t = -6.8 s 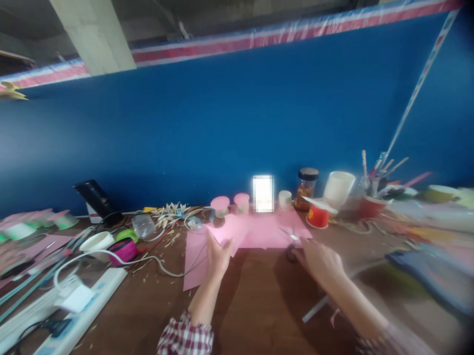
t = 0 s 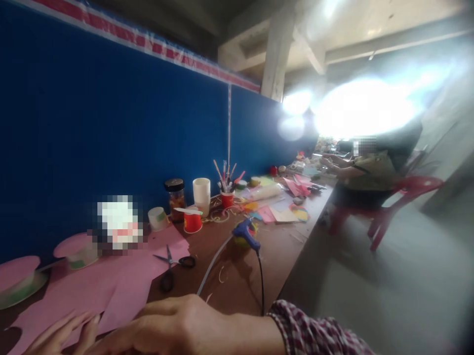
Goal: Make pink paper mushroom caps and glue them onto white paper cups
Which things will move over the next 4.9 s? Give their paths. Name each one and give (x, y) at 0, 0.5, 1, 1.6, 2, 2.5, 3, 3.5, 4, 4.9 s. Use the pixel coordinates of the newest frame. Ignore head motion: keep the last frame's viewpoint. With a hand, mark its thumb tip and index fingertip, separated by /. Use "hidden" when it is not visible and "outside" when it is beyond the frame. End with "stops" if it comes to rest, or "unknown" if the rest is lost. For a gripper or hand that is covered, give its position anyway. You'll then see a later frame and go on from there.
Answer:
pink paper sheet with curved cutouts: (78, 301) (78, 301) (78, 301) (78, 301) (78, 301) (78, 301) (78, 301) (78, 301) (78, 301) (67, 316)

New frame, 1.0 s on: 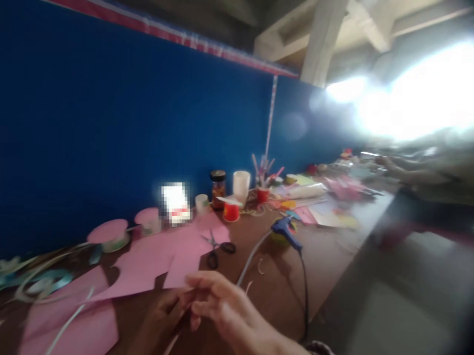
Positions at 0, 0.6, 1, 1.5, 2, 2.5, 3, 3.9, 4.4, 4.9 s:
left hand: (189, 295)/(194, 304) (165, 288)/(171, 284) (163, 292)/(166, 294) (167, 289)/(164, 300) (168, 292)/(160, 282) (157, 294)/(162, 293) (157, 293)/(163, 290) (177, 287)/(179, 271) (162, 278)/(158, 272) (163, 279)/(160, 274)
right hand: (216, 316)/(186, 285) outside/(187, 341) (193, 316)/(185, 294) (199, 312)/(192, 299) unknown

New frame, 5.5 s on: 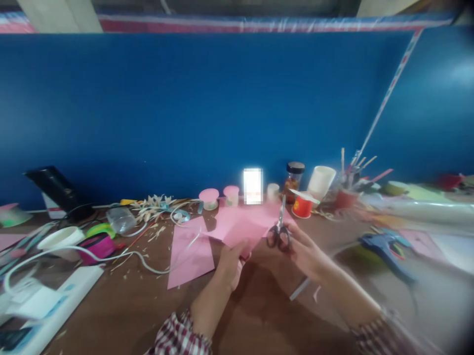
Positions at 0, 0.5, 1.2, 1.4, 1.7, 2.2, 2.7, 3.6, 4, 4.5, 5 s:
black-handled scissors: (280, 229) (282, 230) (259, 240) (257, 241) (257, 242) (256, 240) (254, 240) (256, 237) stops
left hand: (249, 239)/(243, 233) (245, 231)/(241, 232) (247, 231)/(246, 232) (247, 232)/(246, 233) (250, 233)/(249, 234) (250, 233)/(252, 237) (249, 234)/(249, 238) (253, 235)/(251, 237) (251, 235)/(251, 236) (251, 235)/(251, 238) (250, 234)/(248, 235)
right hand: (282, 232)/(277, 229) (271, 242)/(272, 231) (258, 259)/(254, 252) (258, 259)/(252, 252) (257, 263)/(254, 254) (258, 262)/(254, 253) (258, 261)/(254, 254) (258, 259)/(256, 253) stops

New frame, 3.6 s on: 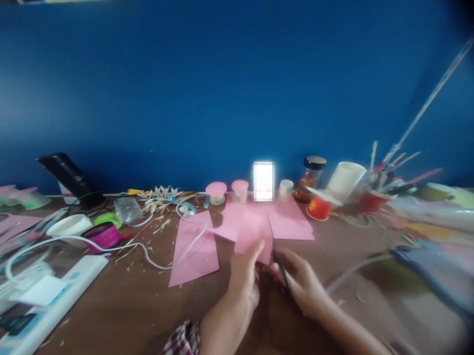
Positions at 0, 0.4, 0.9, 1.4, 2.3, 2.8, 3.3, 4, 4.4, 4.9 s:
left hand: (264, 239)/(262, 241) (262, 239)/(261, 239) (262, 239)/(261, 241) (261, 237)/(258, 237) (263, 240)/(255, 236) stops

